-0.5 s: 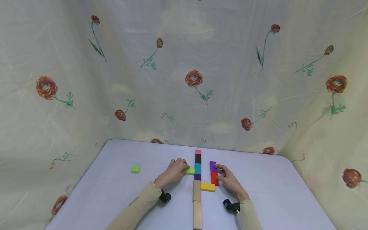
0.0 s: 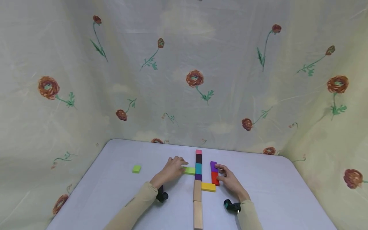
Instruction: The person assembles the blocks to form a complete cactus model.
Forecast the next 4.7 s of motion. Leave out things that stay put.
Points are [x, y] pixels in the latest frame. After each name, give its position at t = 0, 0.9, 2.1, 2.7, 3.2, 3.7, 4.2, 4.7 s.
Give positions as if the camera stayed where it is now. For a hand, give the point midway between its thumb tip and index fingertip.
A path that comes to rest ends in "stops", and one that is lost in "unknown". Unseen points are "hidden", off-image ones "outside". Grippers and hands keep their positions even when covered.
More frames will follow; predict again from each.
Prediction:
dark purple rectangular block: [160, 190] [160, 190] [161, 181] [167, 171] [172, 165] [178, 161] [181, 161] [183, 162]
left hand: [190, 164] [169, 173] [166, 177] [171, 167] [176, 161] [182, 158] [185, 157] [187, 158]

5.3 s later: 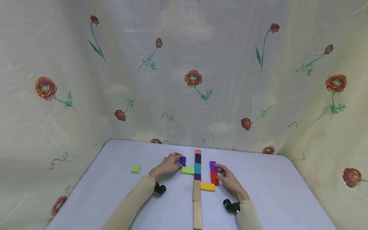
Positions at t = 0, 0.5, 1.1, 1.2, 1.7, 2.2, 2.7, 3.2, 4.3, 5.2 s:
small lime green block: [136, 169] [136, 169] [136, 169] [136, 169] [136, 169] [138, 169] [138, 169] [149, 164] [172, 155] [182, 153]
left hand: [186, 157] [178, 159] [155, 161] [151, 161] [140, 164] [142, 165] [144, 166] [155, 161] [176, 152] [184, 150]

